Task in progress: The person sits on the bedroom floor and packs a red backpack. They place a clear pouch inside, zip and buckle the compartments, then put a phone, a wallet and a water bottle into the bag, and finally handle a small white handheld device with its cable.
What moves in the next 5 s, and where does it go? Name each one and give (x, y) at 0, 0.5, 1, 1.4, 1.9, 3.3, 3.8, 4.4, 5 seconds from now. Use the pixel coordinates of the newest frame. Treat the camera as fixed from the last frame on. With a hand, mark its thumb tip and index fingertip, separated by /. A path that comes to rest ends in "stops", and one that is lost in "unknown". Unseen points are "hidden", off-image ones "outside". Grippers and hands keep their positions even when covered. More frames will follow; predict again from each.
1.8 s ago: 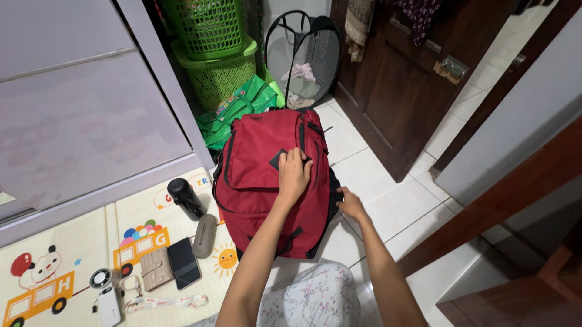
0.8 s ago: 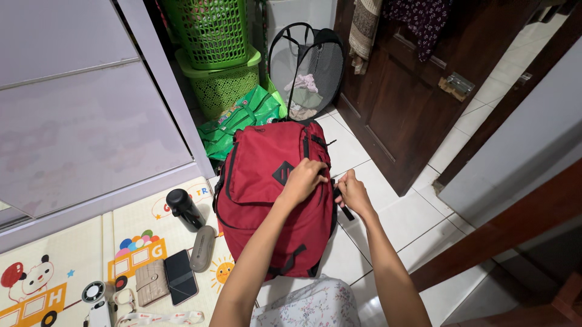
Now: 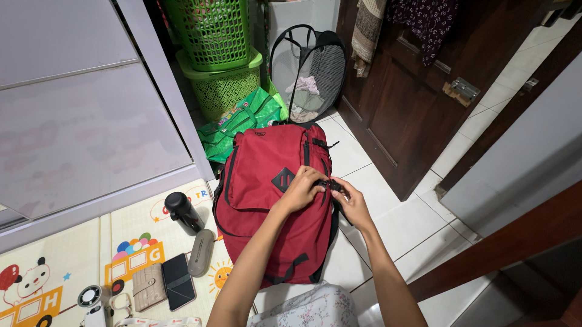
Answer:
left hand: (324, 189)/(326, 178) (324, 190)/(326, 179) (323, 193)/(328, 182) (324, 192)/(326, 181) (324, 191)/(326, 181) (325, 189)/(328, 180) (285, 172)/(278, 157) (256, 193)/(231, 181) (245, 187)/(229, 192)
right hand: (333, 192)/(332, 179) (332, 196)/(331, 182) (334, 196)/(336, 181) (332, 194)/(336, 178) (331, 192)/(337, 175) (332, 191)/(333, 181) (309, 191)/(320, 166) (294, 204)/(301, 178) (274, 188)/(280, 180)

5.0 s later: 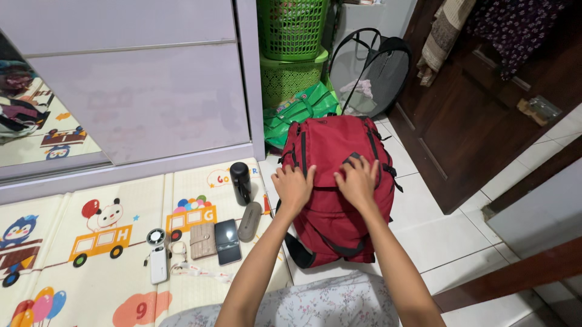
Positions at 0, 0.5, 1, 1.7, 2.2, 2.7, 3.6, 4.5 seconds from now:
left hand: (312, 169)/(297, 171) (347, 155)/(342, 147) (364, 152)/(355, 138) (363, 153)/(362, 138) (368, 167)/(366, 160) (363, 199)/(365, 184) (363, 193)/(359, 194) (303, 186)/(298, 187)
right hand: (337, 175)/(342, 169) (380, 145)/(375, 139) (362, 135)/(368, 133) (371, 149)/(373, 147) (382, 175)/(383, 174) (376, 191)/(378, 191) (374, 173)/(379, 177) (364, 165)/(378, 158)

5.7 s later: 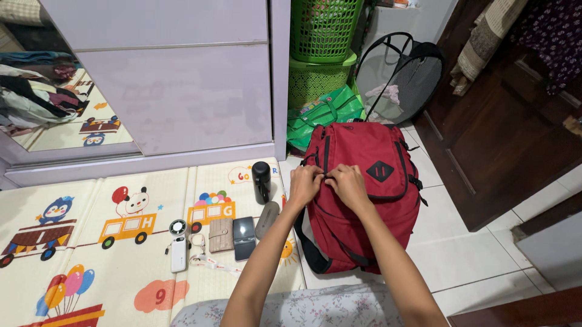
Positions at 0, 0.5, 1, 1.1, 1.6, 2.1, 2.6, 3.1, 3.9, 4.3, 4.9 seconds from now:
left hand: (320, 175)/(321, 173) (319, 160)/(319, 159) (322, 139)/(321, 137) (322, 138)/(322, 136) (328, 140)/(329, 134) (333, 169)/(344, 152) (343, 118)/(335, 119) (338, 126)/(327, 118) (348, 157)/(346, 138) (337, 161)/(338, 145) (278, 188)/(276, 173)
right hand: (326, 180)/(330, 175) (332, 178)/(335, 176) (334, 178)/(336, 175) (334, 180)/(336, 177) (350, 202)/(342, 175) (378, 156)/(376, 152) (383, 158)/(379, 147) (372, 150)/(372, 137) (356, 160)/(358, 149) (353, 162)/(361, 146) (280, 195)/(288, 189)

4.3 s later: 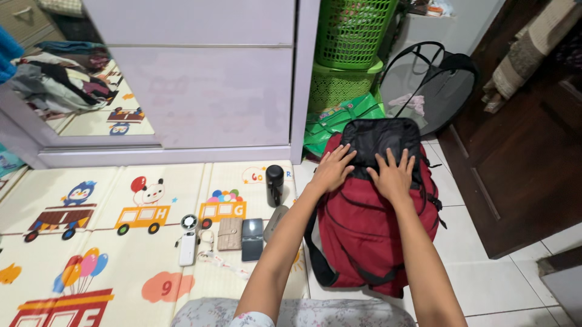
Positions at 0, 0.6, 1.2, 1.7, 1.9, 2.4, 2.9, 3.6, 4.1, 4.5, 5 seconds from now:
red backpack: (375, 213) (376, 205) (376, 205) (376, 205) (376, 205) (376, 205) (376, 205) (376, 205) (363, 205) (367, 206) (367, 210)
pink smartphone: (252, 239) (252, 239) (252, 239) (252, 239) (252, 239) (254, 238) (252, 224) (312, 229) (415, 173) (425, 179) (421, 181)
left hand: (352, 168)/(354, 152) (289, 191)/(289, 176) (229, 239)/(223, 224) (228, 247)/(221, 234) (228, 246)/(220, 235) (230, 243)/(225, 235) (244, 221)/(251, 228) (302, 211)/(316, 223) (370, 214)/(372, 208) (362, 177)/(371, 156) (354, 163)/(361, 141)
right hand: (369, 170)/(378, 154) (291, 198)/(300, 193) (247, 239)/(248, 226) (232, 262)/(239, 239) (233, 265)/(243, 241) (239, 259)/(249, 235) (238, 246)/(255, 223) (331, 225)/(326, 214) (418, 199)/(425, 198) (431, 201)/(437, 192) (430, 201)/(439, 190)

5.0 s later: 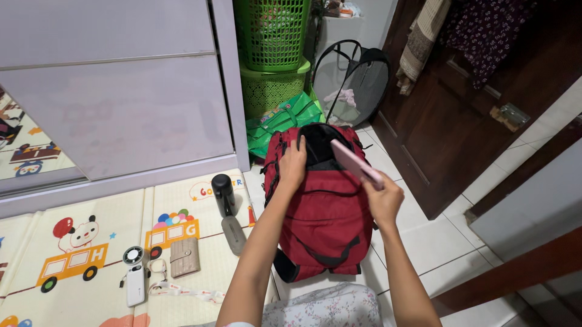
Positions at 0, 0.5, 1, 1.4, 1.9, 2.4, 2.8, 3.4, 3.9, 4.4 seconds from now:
red backpack: (319, 202) (318, 200) (317, 203) (319, 202) (319, 202) (321, 202) (320, 204) (324, 198) (332, 193) (334, 193)
pink smartphone: (356, 164) (339, 188) (338, 192) (336, 179) (330, 178) (336, 173) (338, 170) (340, 170) hidden hidden
left hand: (298, 158)/(300, 137) (316, 166)/(314, 155) (313, 160)/(313, 159) (314, 156)/(314, 153) (315, 159)/(314, 154) (316, 159)/(314, 154) (317, 158)/(314, 154) (315, 164)/(314, 163) (304, 185)/(309, 182) (213, 254)/(212, 245)
right hand: (365, 180)/(370, 169) (354, 200)/(340, 190) (351, 203)/(340, 191) (339, 192)/(334, 179) (341, 192)/(332, 173) (323, 181)/(329, 170) (325, 174)/(333, 166) (319, 183)/(328, 172) (290, 212)/(298, 205) (231, 250)/(237, 241)

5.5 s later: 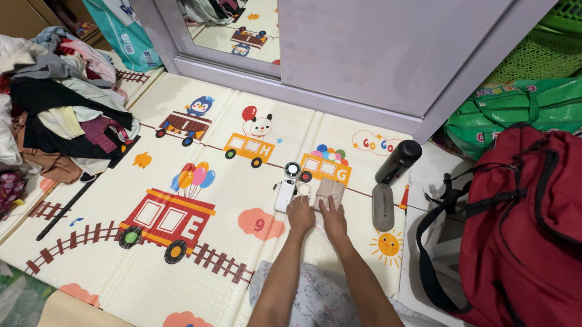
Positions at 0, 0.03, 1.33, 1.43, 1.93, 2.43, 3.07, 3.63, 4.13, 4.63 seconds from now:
red backpack: (529, 232) (529, 232) (529, 232) (529, 232) (512, 227) (507, 231) stops
beige wallet: (329, 195) (330, 195) (563, 217) outside outside outside outside outside outside outside
left hand: (313, 207)/(306, 197) (314, 207)/(307, 197) (525, 212)/(524, 198) (557, 232)/(573, 224) outside outside (565, 205)/(578, 198) outside outside outside
right hand: (327, 215)/(320, 197) (328, 214)/(320, 197) (566, 265)/outside outside outside outside outside outside outside outside

